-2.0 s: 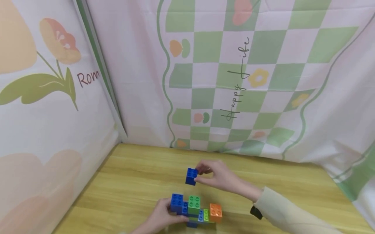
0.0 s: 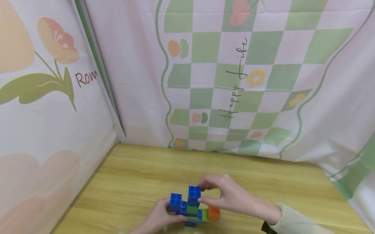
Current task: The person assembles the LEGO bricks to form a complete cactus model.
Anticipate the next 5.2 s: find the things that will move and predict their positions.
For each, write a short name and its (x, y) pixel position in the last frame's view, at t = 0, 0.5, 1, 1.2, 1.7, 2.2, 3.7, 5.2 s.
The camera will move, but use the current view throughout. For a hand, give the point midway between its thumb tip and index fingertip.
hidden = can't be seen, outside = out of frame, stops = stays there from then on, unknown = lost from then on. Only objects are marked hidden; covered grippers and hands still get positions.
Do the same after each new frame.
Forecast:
right hand: (205, 195) (202, 195) (202, 197) (202, 197) (202, 198) (202, 198) (212, 198) (220, 211)

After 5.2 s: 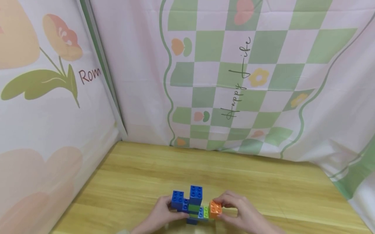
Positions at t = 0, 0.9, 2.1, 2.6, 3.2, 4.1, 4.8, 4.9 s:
dark blue square brick: (196, 194) (195, 194) (195, 190) (195, 184) (199, 178) (208, 171) stops
multicolored LEGO cactus model: (194, 208) (194, 208) (194, 206) (194, 204) (198, 200) (207, 196) stops
left hand: (196, 209) (196, 207) (191, 201) (191, 195) (193, 190) (203, 186) (206, 187) (206, 187)
right hand: (221, 209) (221, 209) (224, 206) (224, 201) (229, 197) (236, 191) stops

